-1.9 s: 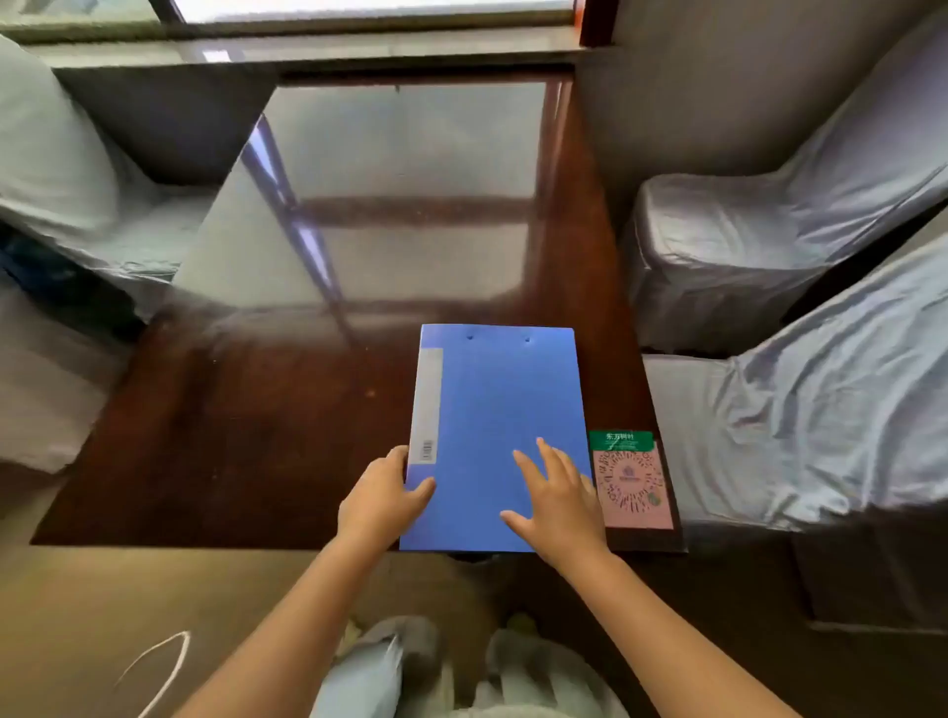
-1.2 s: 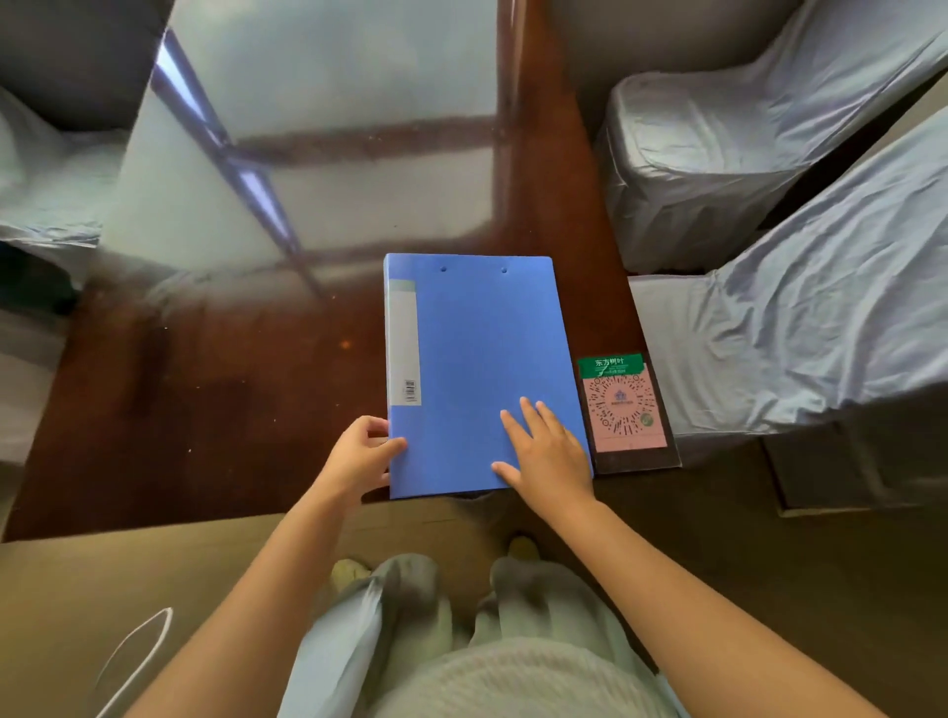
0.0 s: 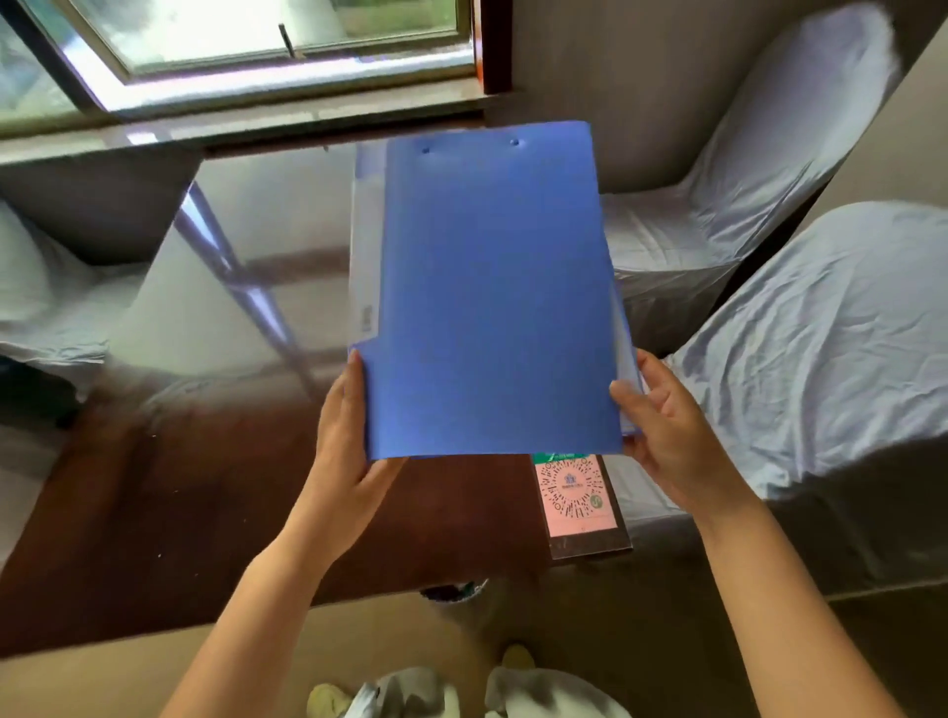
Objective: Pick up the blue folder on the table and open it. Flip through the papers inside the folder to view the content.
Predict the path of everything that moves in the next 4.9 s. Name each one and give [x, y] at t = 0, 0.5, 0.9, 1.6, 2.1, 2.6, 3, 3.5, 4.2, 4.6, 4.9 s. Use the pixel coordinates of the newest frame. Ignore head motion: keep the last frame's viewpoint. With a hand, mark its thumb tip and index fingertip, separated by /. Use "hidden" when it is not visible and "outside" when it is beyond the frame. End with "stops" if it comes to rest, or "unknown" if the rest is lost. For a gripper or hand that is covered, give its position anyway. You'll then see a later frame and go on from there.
blue folder: [486, 293] [403, 293] [404, 277] [392, 266] [383, 271] [407, 263] [398, 246] [424, 230] [409, 237] [399, 241] [395, 235]
orange-bordered menu sheet: hidden [552, 279] [545, 261] [540, 255] [532, 225] [326, 242] [330, 228] [351, 213] [327, 221] hidden hidden
orange-bordered menu sheet: hidden hidden hidden hidden [616, 372] [574, 246] [564, 243] [589, 230] [454, 156] [330, 223] [329, 221]
drink photo sheet with blank back: hidden hidden hidden hidden hidden hidden hidden hidden [603, 229] [571, 232] [568, 216]
left hand: [415, 430]/[359, 344] [375, 406]/[378, 400] [369, 404]/[356, 372] [398, 421]/[381, 388] [406, 421]/[388, 393] [410, 418]/[425, 404] [402, 405]/[392, 363] [411, 390]/[400, 349] [416, 391]/[406, 347] [414, 396]/[404, 353] [403, 391]/[394, 352]
right hand: [607, 381]/[601, 348] [641, 397]/[655, 351] [641, 380]/[659, 327] [652, 349]/[652, 308] [675, 256]/[631, 241] [366, 362]/[355, 316] [654, 323]/[696, 245] [704, 339]/[701, 326] [451, 264]/[434, 223] [413, 316]/[405, 241] [673, 304]/[703, 229]

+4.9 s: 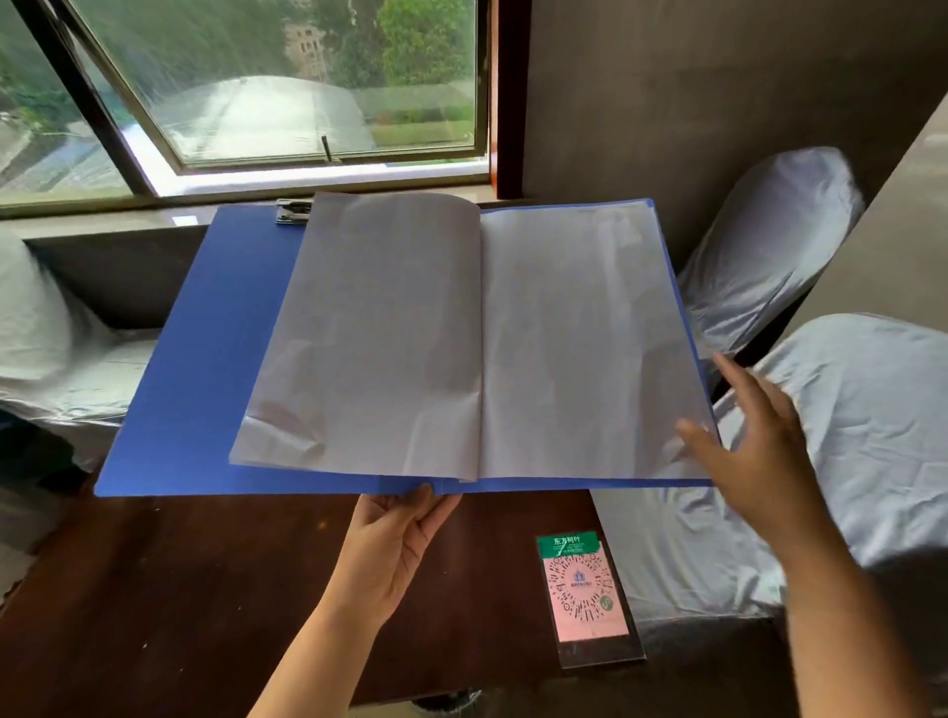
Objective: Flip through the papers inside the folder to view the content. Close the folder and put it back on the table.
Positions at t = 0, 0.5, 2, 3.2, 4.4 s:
blue folder: [430, 348] [444, 339] [447, 351] [432, 348] [493, 380]
drink photo sheet with blank back: [584, 340] [591, 336] [396, 330] [374, 337] hidden
left hand: [427, 494]/[420, 454] [428, 476]/[421, 435] [443, 497]/[435, 447] [418, 509]/[411, 464] [360, 457]/[400, 459]
right hand: [680, 422]/[703, 357] [696, 447]/[692, 413] [467, 408]/[484, 328] [708, 456]/[719, 406] [641, 450]/[614, 414]

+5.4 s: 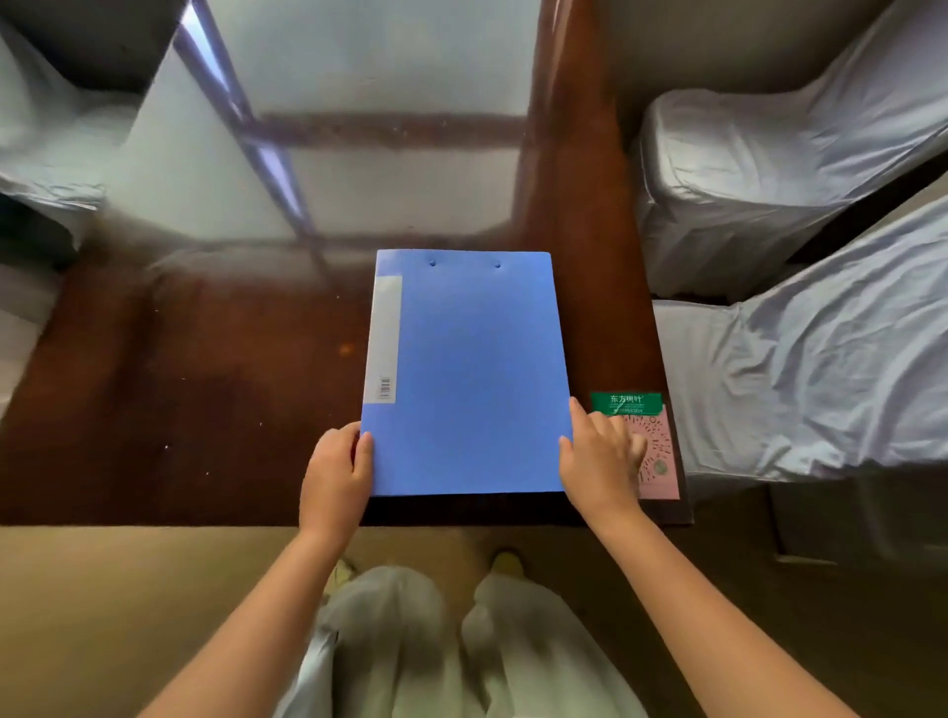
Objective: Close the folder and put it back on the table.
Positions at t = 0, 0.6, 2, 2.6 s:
blue folder: [465, 369] [467, 371] [492, 390] [491, 390]
left hand: [367, 434]/[375, 440] [416, 537]/[426, 475] [432, 536]/[447, 498] [435, 530]/[446, 499]
right hand: [565, 430]/[575, 391] [536, 538]/[532, 480] [577, 529]/[572, 498] [575, 526]/[573, 499]

